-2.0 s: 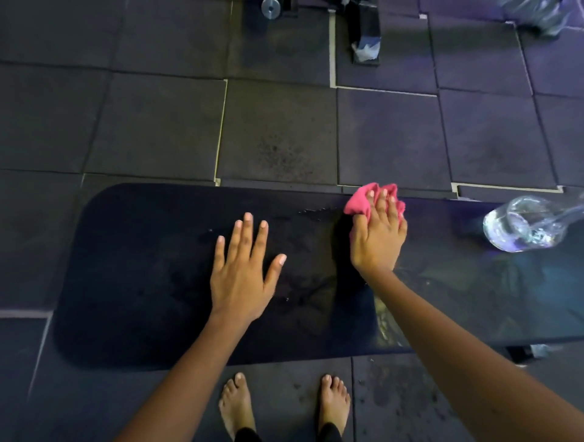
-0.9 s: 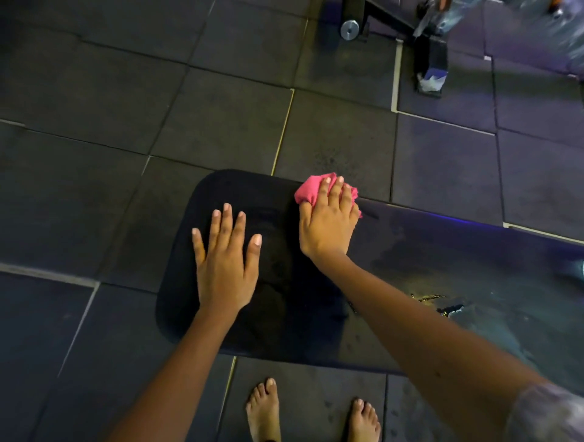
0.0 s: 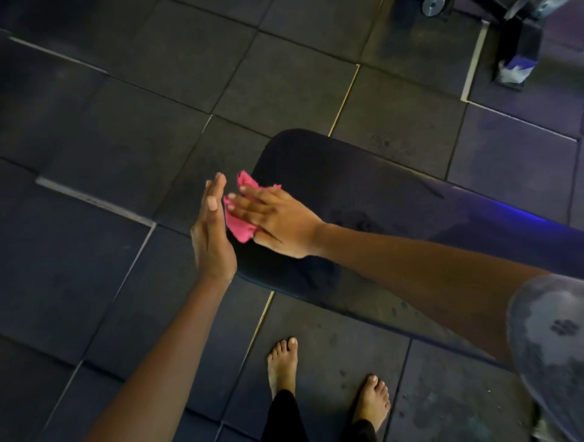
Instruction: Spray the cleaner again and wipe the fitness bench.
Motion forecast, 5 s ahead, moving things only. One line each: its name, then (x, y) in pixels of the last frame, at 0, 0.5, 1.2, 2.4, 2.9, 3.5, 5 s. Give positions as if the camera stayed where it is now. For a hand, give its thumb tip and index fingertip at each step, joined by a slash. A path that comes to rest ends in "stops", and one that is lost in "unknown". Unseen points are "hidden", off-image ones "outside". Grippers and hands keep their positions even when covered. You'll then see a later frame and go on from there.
pink cleaning towel: (245, 210) (274, 278) (383, 218) (374, 223) (475, 273) (531, 275) (486, 306)
left hand: (212, 197)/(223, 179) (251, 227)/(252, 207) (306, 250)/(285, 219) (323, 249)/(296, 221) (411, 303)/(389, 261) (437, 306)/(422, 263) (436, 299)/(430, 265)
right hand: (250, 231)/(235, 205) (285, 298)/(259, 282) (365, 196)/(369, 170) (344, 233)/(345, 199) (453, 292)/(457, 257) (520, 279)/(548, 255) (475, 307)/(465, 273)

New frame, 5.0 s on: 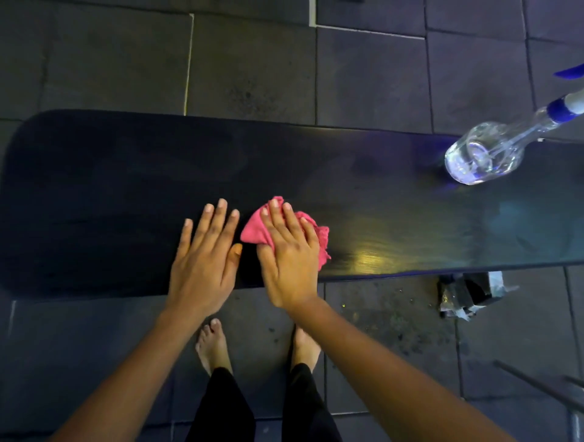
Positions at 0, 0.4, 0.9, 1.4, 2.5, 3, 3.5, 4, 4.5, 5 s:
pink cleaning towel: (283, 232) (335, 191) (176, 226) (185, 168) (259, 218) (298, 246) (324, 251) (455, 238) (430, 272) (502, 246)
left hand: (236, 245)/(231, 211) (227, 246)/(212, 213) (101, 249)/(97, 220) (47, 252)/(37, 228) (201, 249)/(191, 215) (265, 246)/(252, 211) (316, 238)/(288, 198) (374, 251)/(364, 213) (401, 258)/(388, 220) (433, 265)/(425, 226)
right hand: (263, 239)/(263, 208) (332, 193)/(353, 163) (159, 247)/(182, 207) (157, 168)/(184, 137) (264, 200)/(252, 176) (296, 257)/(275, 232) (330, 261)/(322, 228) (472, 245)/(476, 217) (437, 285)/(435, 253) (484, 258)/(484, 225)

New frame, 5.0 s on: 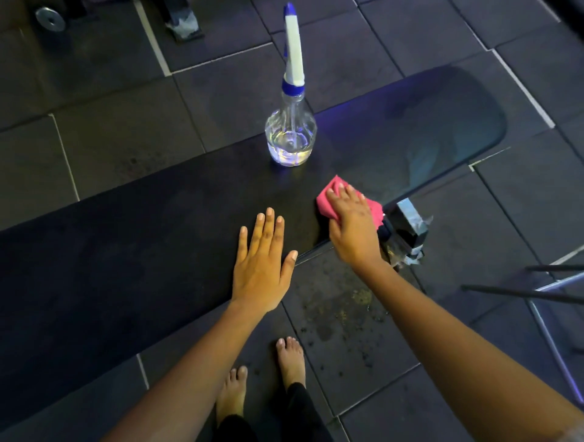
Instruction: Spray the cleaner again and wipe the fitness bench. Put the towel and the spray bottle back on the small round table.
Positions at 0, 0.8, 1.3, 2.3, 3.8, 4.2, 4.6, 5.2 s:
pink cleaning towel: (347, 204) (351, 197) (349, 199) (365, 171) (401, 208) outside outside hidden
clear spray bottle with white and blue nozzle: (292, 115) (292, 115) (292, 115) (292, 115) (321, 145) (489, 137) outside hidden
left hand: (293, 250)/(276, 219) (308, 255)/(290, 219) (321, 242)/(297, 209) (322, 214)/(303, 184) (332, 148)/(315, 123) (544, 127)/(502, 65) unknown
right hand: (334, 223)/(330, 192) (369, 196)/(361, 164) (338, 205)/(326, 182) (371, 154)/(364, 129) (414, 202)/(402, 198) outside outside unknown

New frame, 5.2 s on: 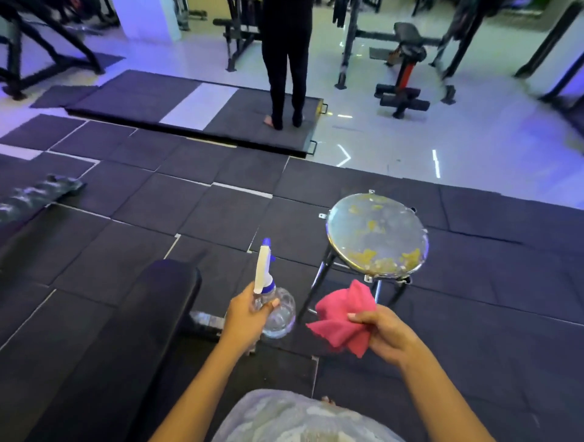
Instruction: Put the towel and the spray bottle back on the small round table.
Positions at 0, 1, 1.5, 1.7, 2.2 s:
pink cleaning towel: (345, 317) (394, 232) (390, 236) (391, 235) (400, 232)
clear spray bottle with white and blue nozzle: (271, 299) (361, 204) (364, 207) stops
left hand: (278, 301)/(270, 285) (367, 205)/(368, 195) (371, 204)/(368, 197) (371, 204)/(368, 196) (367, 221)/(352, 200)
right hand: (348, 322)/(341, 311) (392, 241)/(391, 244) (396, 229)/(395, 227) (400, 227)/(397, 225) (389, 235)/(396, 221)

